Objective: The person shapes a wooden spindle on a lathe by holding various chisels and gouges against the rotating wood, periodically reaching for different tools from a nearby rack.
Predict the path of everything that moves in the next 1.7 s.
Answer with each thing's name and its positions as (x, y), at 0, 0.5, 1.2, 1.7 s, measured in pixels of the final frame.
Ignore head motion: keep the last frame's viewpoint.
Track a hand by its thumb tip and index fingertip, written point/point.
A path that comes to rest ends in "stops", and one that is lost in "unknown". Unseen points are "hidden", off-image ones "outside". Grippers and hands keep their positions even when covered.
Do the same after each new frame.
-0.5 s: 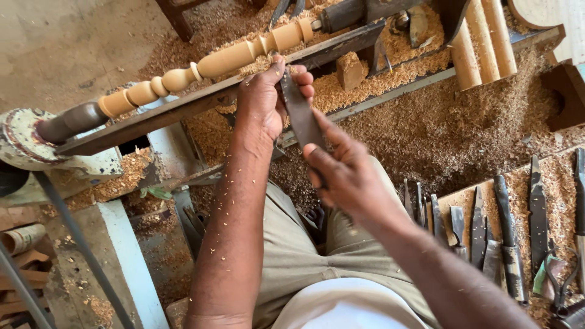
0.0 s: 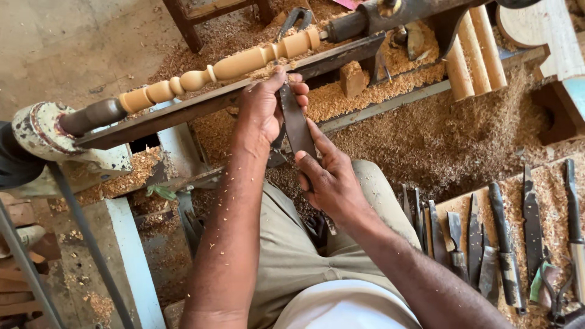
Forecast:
flat dark steel chisel: (301, 139) (299, 139) (353, 137) (380, 198)
left hand: (280, 67)/(297, 76) (278, 67)/(295, 76) (265, 41)/(256, 42) (275, 58)/(267, 41)
right hand: (298, 156)/(305, 119) (293, 156)/(302, 119) (359, 159)/(356, 121) (380, 213)/(381, 181)

